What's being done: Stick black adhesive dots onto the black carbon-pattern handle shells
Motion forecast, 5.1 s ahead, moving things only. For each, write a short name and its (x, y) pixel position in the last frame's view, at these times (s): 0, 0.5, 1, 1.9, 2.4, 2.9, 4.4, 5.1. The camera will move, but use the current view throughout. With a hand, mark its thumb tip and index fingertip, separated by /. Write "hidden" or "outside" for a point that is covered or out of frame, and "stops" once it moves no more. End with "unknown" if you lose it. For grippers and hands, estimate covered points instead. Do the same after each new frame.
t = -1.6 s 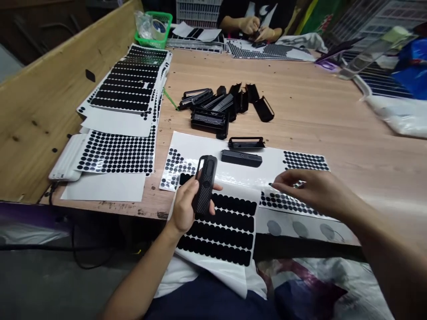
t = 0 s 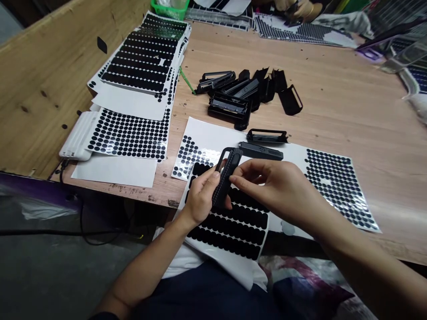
black carbon-pattern handle shell: (225, 178) (200, 168) (217, 174) (219, 177) (218, 178) (218, 177) (221, 180) (223, 179)
black oval adhesive pad: hidden hidden (248, 163) (229, 156) (227, 157) (225, 159) hidden hidden
left hand: (219, 170)/(233, 170) (194, 161)/(209, 167) (211, 165)/(218, 158) (212, 166)/(220, 159) (212, 167)/(220, 160) (211, 166)/(220, 160) (216, 173)/(220, 166) (217, 172)/(220, 166)
right hand: (229, 177)/(236, 186) (225, 160)/(230, 162) (247, 158)/(249, 161) (230, 155)/(235, 158) (226, 155)/(234, 157) (227, 153)/(231, 155) unknown

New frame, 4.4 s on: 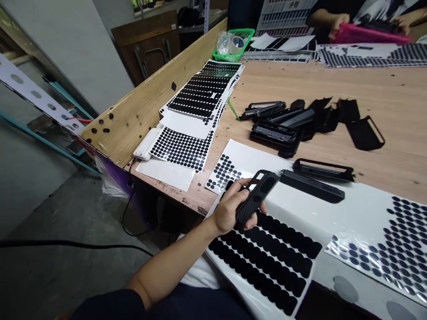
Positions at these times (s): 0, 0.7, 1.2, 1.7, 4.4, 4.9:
black carbon-pattern handle shell: (256, 197) (257, 196) (256, 195) (251, 192) (244, 173) (248, 183)
black carbon-pattern handle shell: (323, 171) (323, 171) (323, 171) (323, 171) (323, 171) (364, 201)
left hand: (250, 188)/(257, 185) (251, 187)/(256, 184) (249, 187)/(255, 185) (250, 182)/(253, 181) (273, 184)/(272, 176) (258, 184)/(255, 181)

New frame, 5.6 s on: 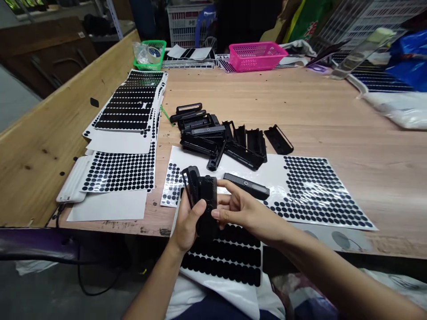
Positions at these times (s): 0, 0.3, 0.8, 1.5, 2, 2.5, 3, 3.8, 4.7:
black carbon-pattern handle shell: (191, 191) (194, 192) (193, 191) (194, 190) (193, 191) (193, 190) (175, 188) (195, 192) (195, 191)
black carbon-pattern handle shell: (207, 206) (210, 205) (206, 201) (207, 202) (208, 204) (206, 203) (183, 197) (203, 207) (202, 207)
black oval adhesive pad: hidden hidden hidden hidden hidden hidden hidden (218, 190) (210, 188)
left hand: (204, 195)/(204, 182) (210, 202)/(207, 185) (208, 199)/(204, 188) (204, 196)/(203, 189) (206, 198)/(204, 190) (205, 196)/(203, 190) (178, 191)/(190, 187) (201, 200)/(206, 194) (202, 199)/(206, 194)
right hand: (210, 221)/(207, 190) (213, 213)/(210, 186) (245, 182)/(243, 184) (263, 201)/(273, 205) (206, 204)/(215, 205) (202, 205)/(214, 205) (219, 183)/(222, 185) (219, 183)/(223, 184) (209, 186)/(217, 186)

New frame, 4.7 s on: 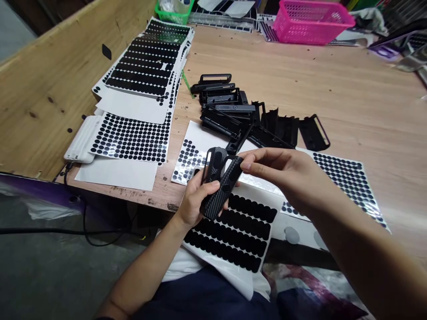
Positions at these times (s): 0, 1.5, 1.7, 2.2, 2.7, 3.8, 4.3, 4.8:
black carbon-pattern handle shell: (213, 170) (214, 171) (215, 171) (208, 172) (205, 166) stops
black carbon-pattern handle shell: (222, 188) (222, 189) (222, 189) (219, 181) (213, 171) stops
black carbon-pattern handle shell: (290, 170) (290, 170) (290, 170) (278, 168) (229, 191) (227, 185) (225, 183) (224, 183)
left hand: (222, 179)/(224, 175) (220, 180)/(221, 178) (223, 181)/(224, 175) (223, 175)/(220, 170) (228, 183)/(216, 164) (222, 172)/(211, 156) stops
right hand: (237, 165)/(241, 168) (224, 173)/(226, 160) (225, 172)/(223, 159) (275, 172)/(282, 169) (265, 174)/(250, 155) (230, 191)/(236, 189) (229, 185)/(233, 187) (226, 187)/(233, 187)

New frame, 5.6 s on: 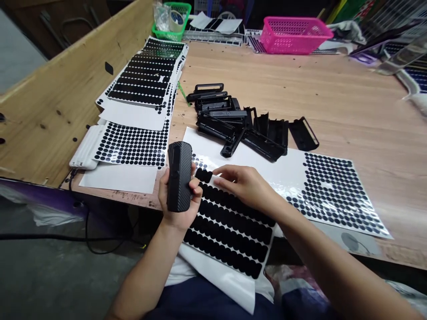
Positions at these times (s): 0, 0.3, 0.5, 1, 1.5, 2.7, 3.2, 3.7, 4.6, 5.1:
black carbon-pattern handle shell: (186, 163) (181, 160) (182, 160) (195, 161) (193, 162) (191, 163) (247, 178) hidden hidden hidden
black carbon-pattern handle shell: (194, 162) (188, 159) (189, 158) (204, 160) (202, 161) (201, 161) (257, 193) hidden hidden hidden
black carbon-pattern handle shell: (179, 176) (196, 171) (198, 171) (205, 181) (202, 182) (202, 182) (275, 209) hidden hidden hidden
black carbon-pattern handle shell: hidden hidden hidden hidden hidden hidden hidden hidden (258, 166) (230, 193)
left hand: (172, 163)/(188, 162) (190, 160)/(200, 158) (193, 161)/(200, 160) (200, 167)/(205, 166) (200, 168)/(206, 166) (200, 169)/(203, 167) (206, 169)/(203, 152) (215, 170)/(217, 168) (220, 175)/(225, 173) (229, 189)/(228, 181)
right hand: (212, 178)/(210, 176) (218, 177)/(218, 174) (217, 181)/(216, 188) (220, 158)/(224, 163) (214, 159)/(220, 164) (216, 160)/(220, 140) (264, 168)/(255, 151) (390, 211)/(380, 200) (260, 163)/(258, 172) (220, 191)/(216, 211)

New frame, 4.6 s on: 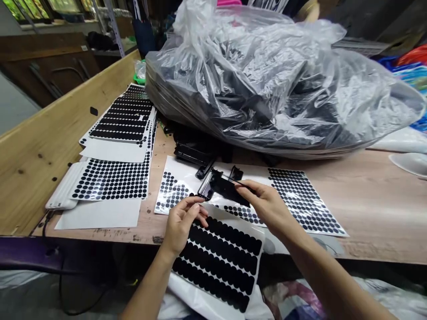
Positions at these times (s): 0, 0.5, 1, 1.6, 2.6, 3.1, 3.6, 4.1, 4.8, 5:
black carbon-pattern handle shell: (229, 189) (208, 217) (190, 203) (190, 204) (184, 203) (179, 201) (176, 201) (179, 198) (198, 205) (198, 205)
black oval adhesive pad: hidden hidden hidden hidden hidden (198, 200) (199, 206) (199, 214) (202, 189) (202, 188)
left hand: (199, 201)/(204, 198) (205, 214)/(206, 206) (189, 200)/(195, 199) (190, 202)/(196, 199) (185, 198)/(191, 197) (174, 195)/(185, 197) (170, 196)/(183, 197) (199, 207)/(184, 196) (196, 208)/(206, 203) (197, 208)/(207, 202)
right hand: (229, 187)/(230, 194) (199, 216)/(198, 237) (233, 206)/(232, 209) (188, 206)/(197, 207) (216, 185)/(217, 183) (206, 198)/(205, 198) (204, 205)/(206, 208) (204, 224)/(205, 230) (203, 186)/(209, 191) (202, 186)/(209, 189)

